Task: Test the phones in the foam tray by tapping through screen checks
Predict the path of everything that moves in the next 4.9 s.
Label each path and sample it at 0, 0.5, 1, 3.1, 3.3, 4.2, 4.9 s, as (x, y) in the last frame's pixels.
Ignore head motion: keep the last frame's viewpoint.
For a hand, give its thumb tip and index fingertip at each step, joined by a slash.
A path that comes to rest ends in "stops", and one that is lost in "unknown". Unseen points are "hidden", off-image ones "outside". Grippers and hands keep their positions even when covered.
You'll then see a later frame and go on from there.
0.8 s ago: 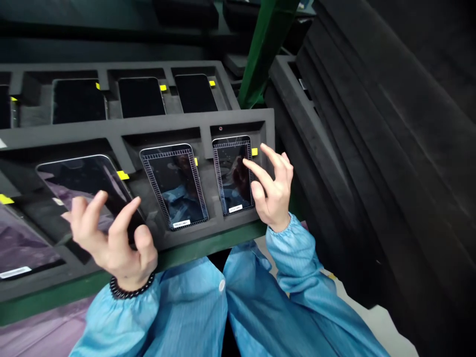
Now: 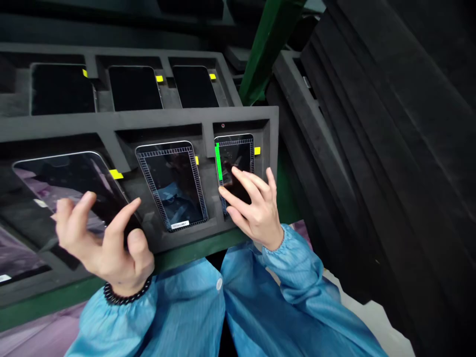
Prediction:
right hand: (229, 205)/(220, 191) (248, 197)/(232, 187) (221, 165)/(214, 149) (274, 206)/(261, 201) (275, 203)/(263, 197) (264, 209)/(254, 189) (229, 221)/(222, 207)

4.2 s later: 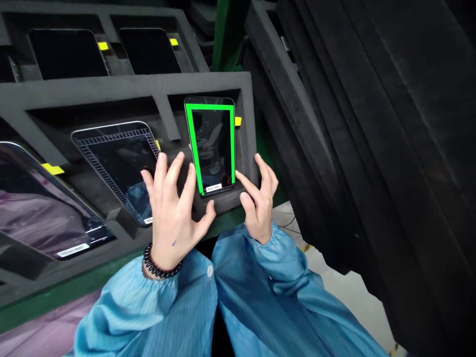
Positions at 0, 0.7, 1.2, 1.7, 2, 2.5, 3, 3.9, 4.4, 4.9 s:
left hand: (212, 202)/(203, 164) (207, 194)/(201, 161) (207, 193)/(201, 160) (208, 194)/(202, 160) (206, 194)/(201, 161) (208, 194)/(203, 162) (203, 193)/(204, 160) (214, 193)/(201, 164) (56, 282)/(12, 254) (33, 285)/(26, 259)
right hand: (245, 192)/(234, 172) (207, 208)/(199, 195) (218, 202)/(208, 196) (218, 202)/(207, 193) (242, 197)/(231, 189) (246, 195)/(234, 187) (243, 204)/(227, 192) (237, 199)/(221, 186) (191, 183)/(176, 165) (99, 169)/(81, 147)

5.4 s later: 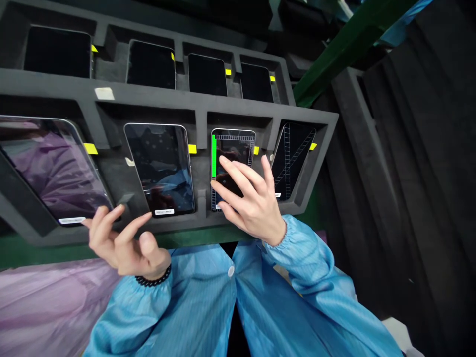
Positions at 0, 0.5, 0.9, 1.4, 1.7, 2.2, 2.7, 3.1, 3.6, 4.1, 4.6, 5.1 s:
right hand: (220, 199)/(213, 185) (216, 227)/(211, 215) (240, 188)/(227, 171) (228, 158)/(220, 140) (254, 160)/(249, 141) (255, 165)/(250, 146) (254, 203)/(247, 184) (248, 216)/(243, 214) (231, 230)/(224, 215) (225, 226)/(219, 212) (225, 232)/(214, 212) (240, 217)/(231, 193)

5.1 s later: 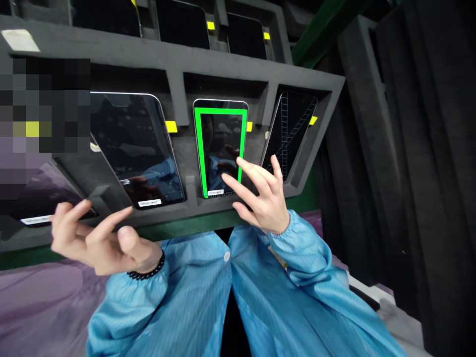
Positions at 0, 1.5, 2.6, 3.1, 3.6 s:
left hand: (129, 230)/(130, 203) (140, 227)/(139, 205) (138, 223)/(141, 206) (137, 222)/(136, 204) (135, 223)/(135, 204)
right hand: (235, 203)/(224, 177) (270, 189)/(256, 171) (216, 212)/(209, 199) (203, 141)/(194, 109) (227, 175)/(219, 153)

